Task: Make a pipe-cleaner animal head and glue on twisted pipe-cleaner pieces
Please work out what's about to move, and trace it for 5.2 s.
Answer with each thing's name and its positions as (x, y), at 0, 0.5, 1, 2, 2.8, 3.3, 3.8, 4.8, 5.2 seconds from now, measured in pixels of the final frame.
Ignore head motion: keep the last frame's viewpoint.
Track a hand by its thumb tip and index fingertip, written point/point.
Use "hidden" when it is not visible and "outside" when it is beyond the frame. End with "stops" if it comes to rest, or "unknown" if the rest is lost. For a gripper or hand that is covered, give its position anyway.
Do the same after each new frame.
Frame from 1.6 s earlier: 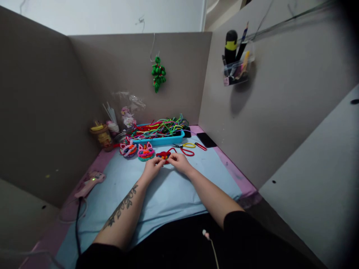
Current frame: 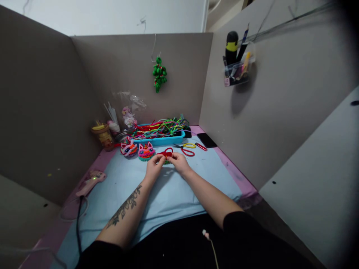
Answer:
left hand: (165, 158)/(165, 157) (164, 158)/(163, 160) (166, 161)/(166, 161) (157, 153)/(157, 156) (163, 156)/(161, 159) stops
right hand: (167, 157)/(169, 160) (165, 162)/(168, 166) (166, 162)/(168, 166) (163, 165)/(162, 162) (166, 159)/(167, 161) (167, 156)/(169, 161) (168, 155)/(169, 159) (167, 157)/(168, 160) (167, 158)/(168, 160)

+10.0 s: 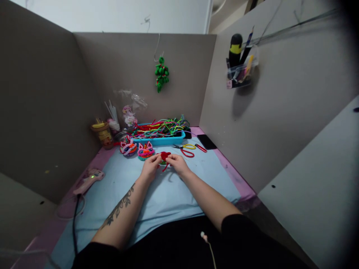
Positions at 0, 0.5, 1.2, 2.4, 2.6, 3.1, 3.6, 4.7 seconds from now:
left hand: (163, 156)/(164, 155) (162, 157)/(162, 155) (163, 158)/(162, 156) (162, 158)/(161, 161) (163, 158)/(162, 160) (166, 159)/(166, 161) (167, 159)/(166, 160) (166, 166)/(165, 169)

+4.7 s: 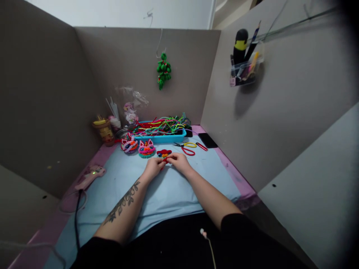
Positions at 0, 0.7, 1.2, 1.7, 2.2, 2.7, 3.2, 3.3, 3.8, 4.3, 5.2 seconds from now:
left hand: (166, 163)/(166, 166) (167, 156)/(167, 159) (164, 154)/(163, 154) (164, 156)/(164, 158) (164, 157)/(164, 157) (164, 159)/(164, 159) (165, 159)/(165, 158) (165, 159)/(165, 158) (164, 161)/(166, 160) (164, 162)/(165, 163) (165, 154)/(165, 155)

